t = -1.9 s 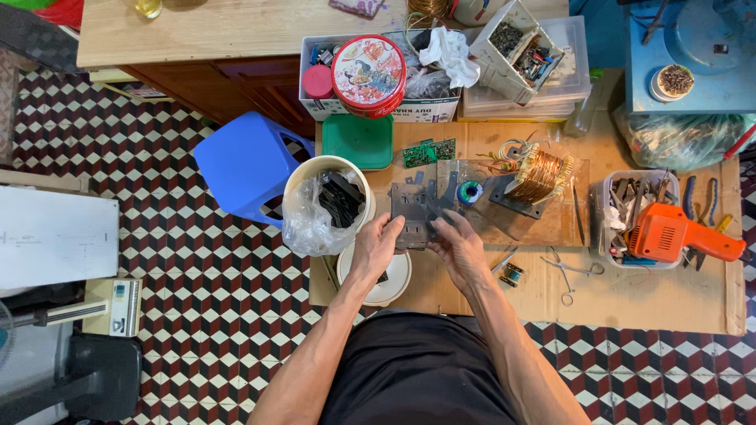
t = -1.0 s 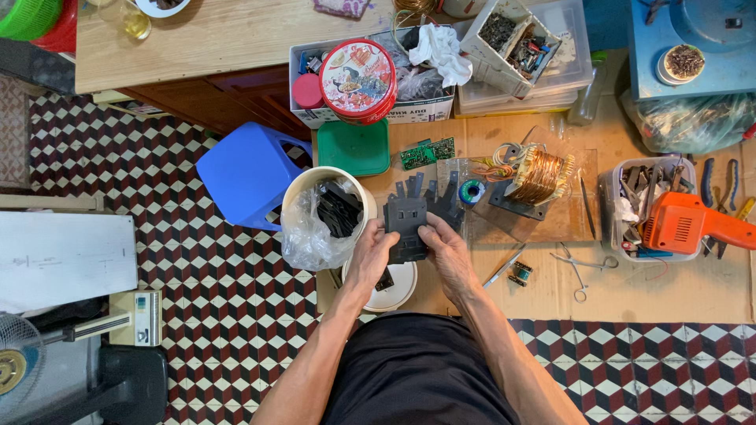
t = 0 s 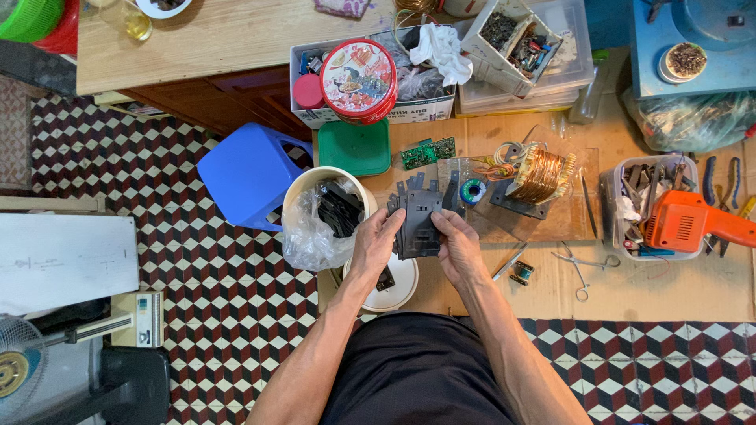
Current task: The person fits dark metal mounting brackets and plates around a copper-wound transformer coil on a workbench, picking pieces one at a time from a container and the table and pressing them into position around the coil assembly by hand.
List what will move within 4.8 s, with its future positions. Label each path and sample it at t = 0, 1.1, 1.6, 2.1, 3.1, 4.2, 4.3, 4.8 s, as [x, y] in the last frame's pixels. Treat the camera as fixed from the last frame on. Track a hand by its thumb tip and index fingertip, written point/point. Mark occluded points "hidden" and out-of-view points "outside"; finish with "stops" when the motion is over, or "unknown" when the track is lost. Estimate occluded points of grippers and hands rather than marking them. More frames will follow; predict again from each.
stack of dark E-shaped metal plates: [418, 223] [415, 234] [415, 218] [447, 226] [450, 212] [437, 202] stops
dark E-shaped metal plate: hidden hidden [501, 288] [537, 272] [575, 208] [590, 234] [582, 247] [524, 266]
left hand: [402, 212]/[397, 231] [409, 228]/[417, 221] [401, 217]/[405, 218] [440, 231]/[437, 230] [435, 206]/[440, 212] [410, 196]/[408, 187] [404, 197]/[401, 186] [526, 324]/[528, 310]
right hand: [438, 217]/[431, 214] [449, 234]/[436, 230] [515, 287]/[505, 282] [552, 269]/[546, 263] [551, 220]/[586, 207] [604, 255]/[592, 244] [603, 264]/[592, 255] [538, 278]/[525, 268]

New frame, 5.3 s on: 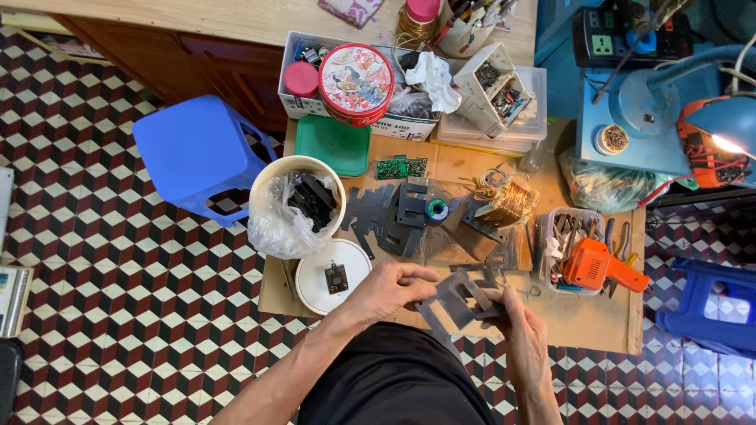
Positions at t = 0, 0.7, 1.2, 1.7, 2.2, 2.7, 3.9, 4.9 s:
dark E-shaped metal plate: [464, 297] [546, 264] [532, 231] [518, 232] [509, 229] hidden hidden hidden
dark E-shaped metal plate: [438, 323] [466, 193] [469, 198] [476, 212] [479, 218] hidden hidden hidden
dark E-shaped metal plate: hidden hidden hidden hidden hidden hidden [418, 188] [465, 194]
dark E-shaped metal plate: hidden hidden hidden hidden hidden hidden [502, 256] [532, 236]
left hand: [432, 290]/[437, 279] [446, 192]/[447, 184] [455, 197]/[455, 185] [472, 209]/[471, 194] [461, 213]/[471, 199] [464, 223]/[473, 207] [404, 188]/[402, 192] [454, 192]/[450, 192]
right hand: [510, 297]/[483, 299] [558, 285]/[568, 266] [543, 249]/[543, 234] [524, 235]/[522, 225] [511, 229]/[508, 225] [503, 227]/[502, 226] [507, 253]/[512, 259] [544, 246]/[544, 242]

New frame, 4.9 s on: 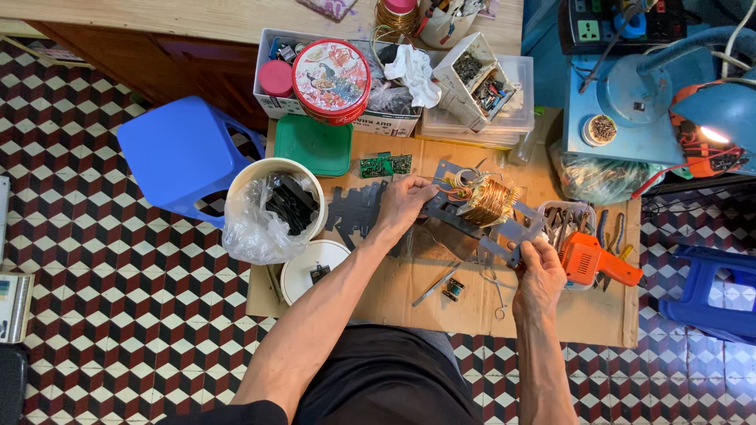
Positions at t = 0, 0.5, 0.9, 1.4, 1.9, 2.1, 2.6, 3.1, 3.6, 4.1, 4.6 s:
dark E-shaped metal plate: [446, 192] [455, 194] [458, 206] [450, 208] [453, 209] hidden hidden hidden hidden hidden hidden
dark E-shaped metal plate: [516, 234] [513, 228] [508, 230] [504, 234] [506, 224] [498, 225] hidden hidden hidden hidden hidden
dark E-shaped metal plate: hidden hidden hidden hidden hidden hidden hidden [383, 209] [381, 221] [381, 223] [372, 229]
dark E-shaped metal plate: hidden hidden hidden hidden hidden hidden hidden hidden [489, 253] [522, 251] [516, 238]
left hand: [434, 190]/[431, 190] [445, 192]/[443, 188] [457, 201]/[447, 197] [457, 206]/[436, 193] [449, 202]/[444, 205] [450, 198]/[439, 210] [445, 216]/[451, 207] [395, 219]/[374, 202] [395, 227]/[372, 219] [388, 228]/[377, 217] [365, 220]/[364, 220]
right hand: [528, 244]/[528, 239] [526, 234]/[526, 226] [523, 234]/[523, 228] [518, 231]/[517, 222] [509, 225]/[506, 218] [504, 226]/[500, 218] [492, 227]/[498, 210] [486, 247]/[510, 245] [496, 242]/[502, 245] [523, 248]/[517, 250] [518, 235]/[517, 232]

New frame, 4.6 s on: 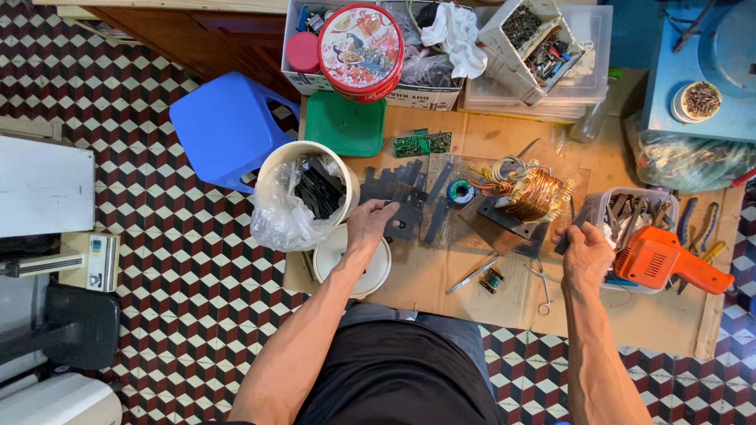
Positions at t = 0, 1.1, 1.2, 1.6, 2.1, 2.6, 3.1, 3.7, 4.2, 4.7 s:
dark E-shaped metal plate: [403, 216] [423, 204] [418, 203] [424, 207] [478, 178] [492, 181] [494, 203] [501, 205] hidden hidden
dark E-shaped metal plate: [569, 231] [554, 234] [552, 235] [547, 259] [560, 255] [567, 250] [564, 227] [549, 229] hidden hidden
left hand: [394, 207]/[395, 206] [408, 204]/[395, 174] [408, 208]/[397, 177] [411, 200]/[410, 193] [457, 177]/[460, 174] [478, 176]/[475, 181] [489, 194]/[482, 198] [485, 198]/[481, 203] [478, 207]/[475, 211] [396, 219]/[391, 211]
right hand: [572, 228]/[571, 224] [572, 242]/[569, 240] [572, 246]/[563, 242] [559, 276]/[551, 269] [576, 276]/[569, 268] [584, 269]/[574, 257] [579, 240]/[577, 230] [557, 223]/[559, 210] [542, 230]/[552, 218] [523, 238]/[551, 241]

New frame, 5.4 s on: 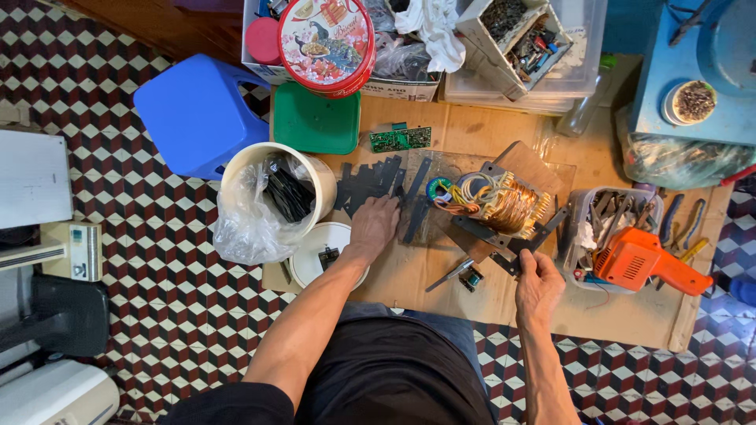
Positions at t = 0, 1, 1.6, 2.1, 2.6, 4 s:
dark E-shaped metal plate: [387, 213] [462, 182] [465, 187] [471, 208] [474, 213] hidden
dark E-shaped metal plate: [520, 250] [548, 255] [553, 243] [546, 239] [531, 228] hidden
left hand: [398, 211]/[395, 200] [452, 186]/[451, 160] [457, 184]/[463, 162] [467, 202]/[463, 205] [466, 202]/[458, 208] [360, 198]/[363, 184]
right hand: [527, 253]/[523, 255] [561, 273]/[552, 272] [566, 263]/[556, 256] [564, 249]/[563, 232] [539, 228]/[532, 214] [526, 246]/[531, 241]

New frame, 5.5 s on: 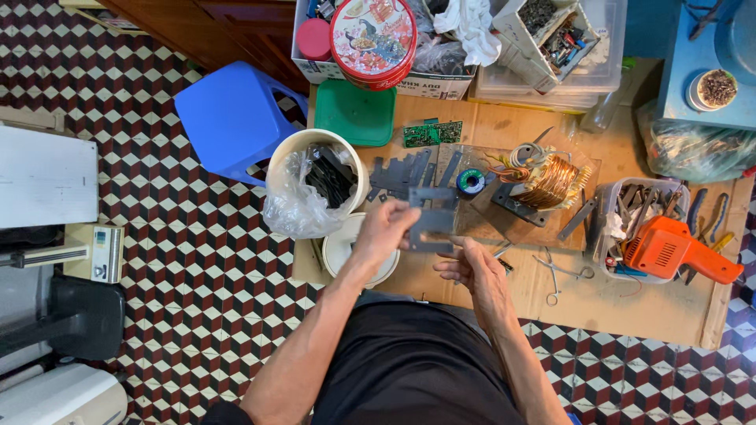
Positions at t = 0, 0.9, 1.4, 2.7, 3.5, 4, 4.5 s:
dark E-shaped metal plate: [432, 220] [492, 163] [504, 166] [522, 177] hidden hidden hidden
left hand: [416, 212]/[416, 211] [477, 164]/[479, 155] [493, 168]/[495, 152] [510, 189]/[511, 180] [317, 229]/[306, 217] [316, 238]/[296, 224] [309, 234]/[293, 220]
right hand: [469, 249]/[452, 246] [494, 277]/[483, 269] [506, 275]/[497, 267] [556, 231]/[560, 240] [377, 207]/[375, 195] [327, 190]/[341, 177] [322, 191]/[335, 180]

